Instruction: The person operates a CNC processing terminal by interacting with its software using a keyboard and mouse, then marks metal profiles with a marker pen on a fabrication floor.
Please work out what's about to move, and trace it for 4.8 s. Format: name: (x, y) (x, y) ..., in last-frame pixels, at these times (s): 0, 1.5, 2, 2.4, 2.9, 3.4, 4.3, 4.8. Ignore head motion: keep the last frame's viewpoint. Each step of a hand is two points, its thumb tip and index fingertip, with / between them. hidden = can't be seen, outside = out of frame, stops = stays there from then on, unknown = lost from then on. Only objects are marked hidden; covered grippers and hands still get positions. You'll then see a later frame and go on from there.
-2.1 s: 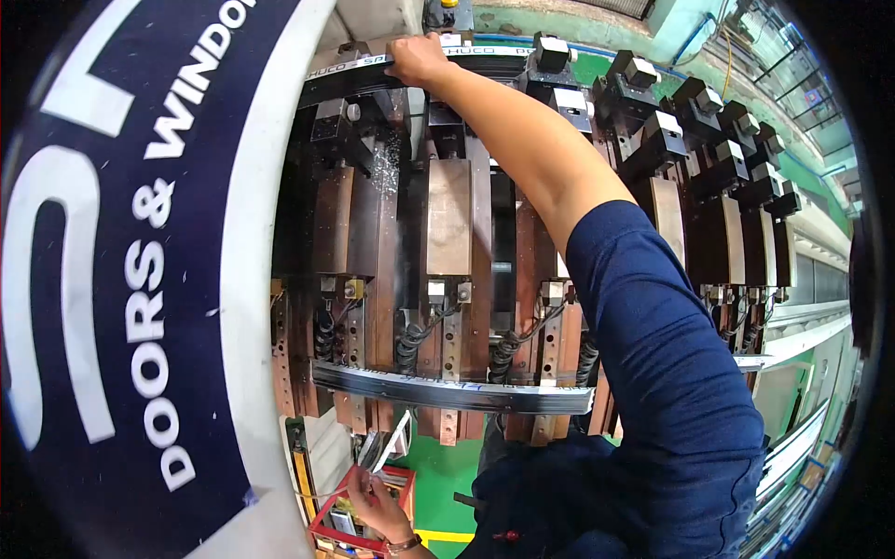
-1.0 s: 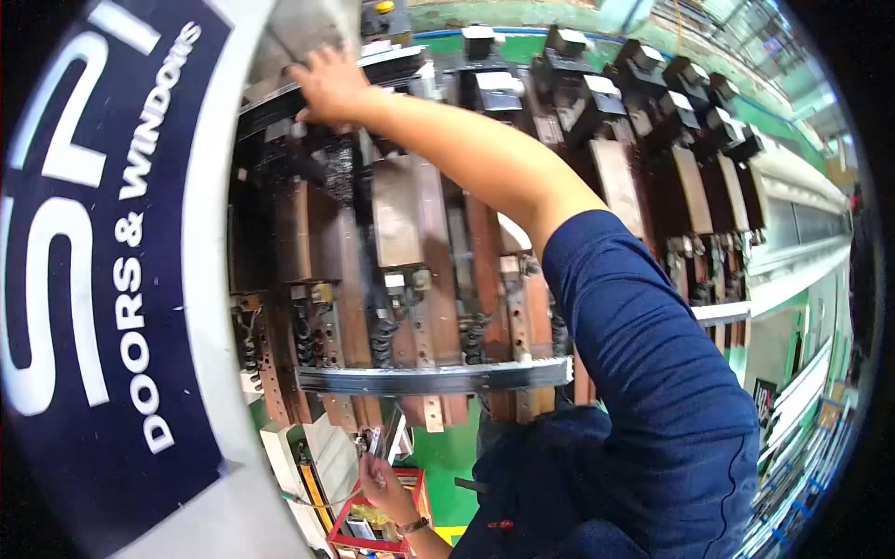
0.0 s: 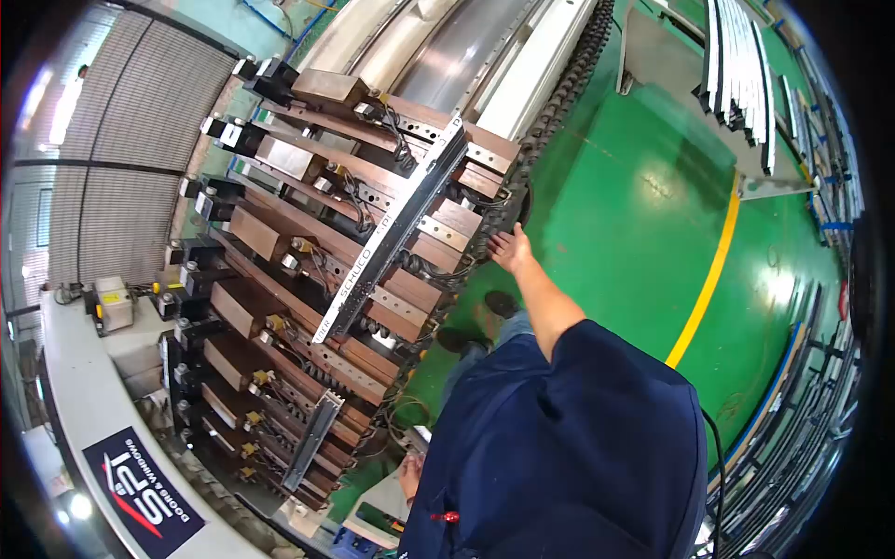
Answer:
short dark metal profile: (417, 443) (437, 481) (441, 456) stops
teal air blow gun with long nozzle: hidden outside (387, 558) outside outside outside (589, 556) (632, 529)
left hand: (408, 459)/(410, 454) (418, 539)/(417, 542) (393, 543)/(400, 547) outside/(385, 558) (462, 545)/(459, 546) (477, 520)/(466, 510) (535, 487)/(531, 466) (524, 486)/(520, 468)
right hand: (517, 220)/(501, 232) (404, 433)/(416, 430) (468, 454)/(485, 436) (460, 466)/(471, 447) (454, 457)/(443, 437) (506, 511)/(486, 476) (570, 449)/(565, 432) (603, 413)/(603, 390)

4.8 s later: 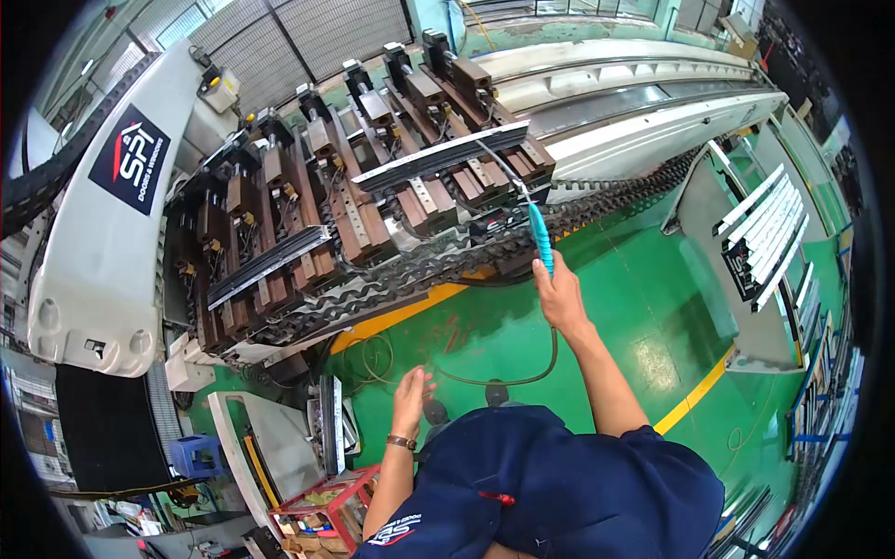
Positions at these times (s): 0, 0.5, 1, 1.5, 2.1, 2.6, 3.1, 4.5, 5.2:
mitred dark profile with white film: (442, 157) (442, 157) (442, 157) (442, 157) (442, 157) (442, 157) (442, 157) (461, 140) (716, 206)
teal air blow gun with long nozzle: (540, 235) (563, 213) (421, 320) (257, 492) (194, 485) (201, 486) (190, 473) hidden hidden
blue marker pen: hidden hidden hidden hidden (303, 532) (296, 529) (285, 470) (627, 422) (711, 443)
left hand: (419, 372)/(423, 368) (421, 370)/(422, 367) (433, 391)/(429, 386) (364, 453)/(363, 445) (304, 529)/(312, 534) (295, 526)/(303, 531) (279, 471)/(280, 472) (448, 151)/(431, 151) (718, 216)/(704, 210)
right hand: (535, 263)/(540, 260) (550, 242)/(555, 238) (489, 322)/(484, 310) (335, 450)/(335, 441) (216, 472)/(219, 464) (232, 467)/(227, 459) (302, 482)/(294, 464) (623, 416)/(615, 424) (708, 437)/(703, 441)

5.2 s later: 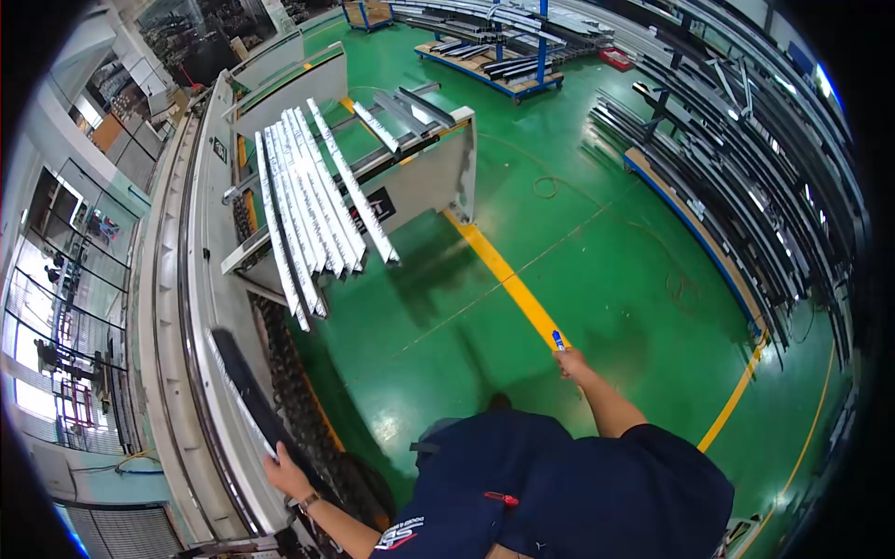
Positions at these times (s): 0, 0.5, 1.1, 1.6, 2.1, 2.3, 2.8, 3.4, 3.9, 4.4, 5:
mitred dark profile with white film: (268, 430) (365, 211) (443, 97) (445, 95) (437, 100) (437, 107) (437, 98) (434, 98) (429, 76) (445, 85) (442, 103)
blue marker pen: (561, 345) (552, 248) (542, 142) (561, 97) (552, 101) (545, 90) (527, 85) (480, 63) (443, 55) (436, 73) (436, 74)
left hand: (279, 445)/(277, 458) (366, 216)/(359, 231) (441, 95)/(436, 98) (450, 89)/(441, 92) (442, 93)/(434, 99) (437, 97)/(440, 108) (444, 91)/(433, 97) (439, 93)/(431, 95) (438, 64)/(437, 70) (439, 74)/(439, 78) (437, 93)/(437, 97)
right hand: (553, 354)/(557, 360) (545, 248)/(549, 255) (535, 144)/(538, 149) (557, 100)/(561, 102) (549, 103)/(553, 104) (542, 93)/(546, 94) (526, 87)/(532, 87) (481, 61)/(481, 62) (450, 57)/(450, 59) (437, 69)/(433, 69) (443, 74)/(441, 73)

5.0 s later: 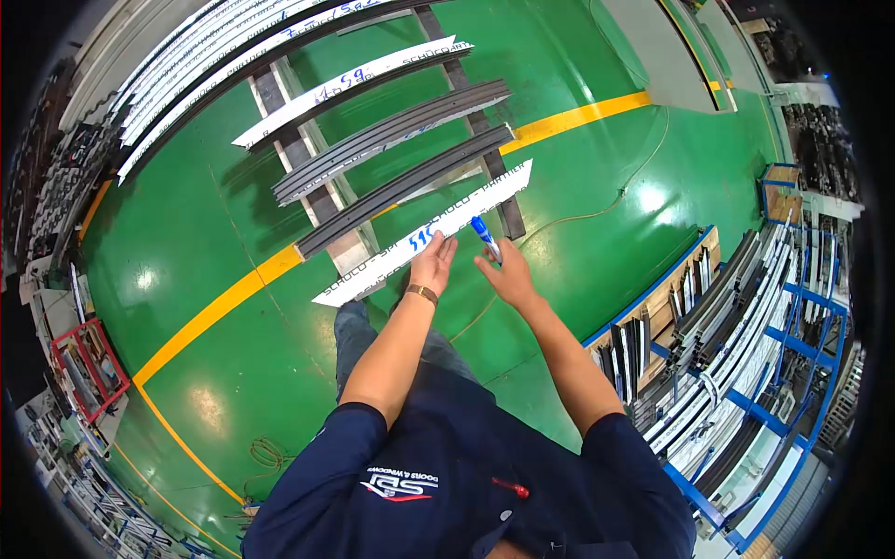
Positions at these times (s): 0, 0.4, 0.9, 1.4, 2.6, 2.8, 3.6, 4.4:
blue marker pen: (488, 240) (484, 269) (448, 286) (413, 266) (401, 269) (406, 273) (416, 290) (490, 304)
left hand: (439, 232)/(438, 229) (442, 238)/(450, 242) (435, 311)/(426, 316) (358, 316)/(364, 330) (366, 313)/(357, 313) (365, 312)/(357, 313) (398, 314)/(385, 306) (444, 242)/(429, 216)
right hand: (477, 261)/(492, 255) (487, 281)/(492, 290) (442, 276)/(443, 287) (402, 270)/(401, 259) (394, 271)/(390, 257) (399, 273)/(396, 260) (417, 265)/(415, 286) (505, 286)/(489, 299)

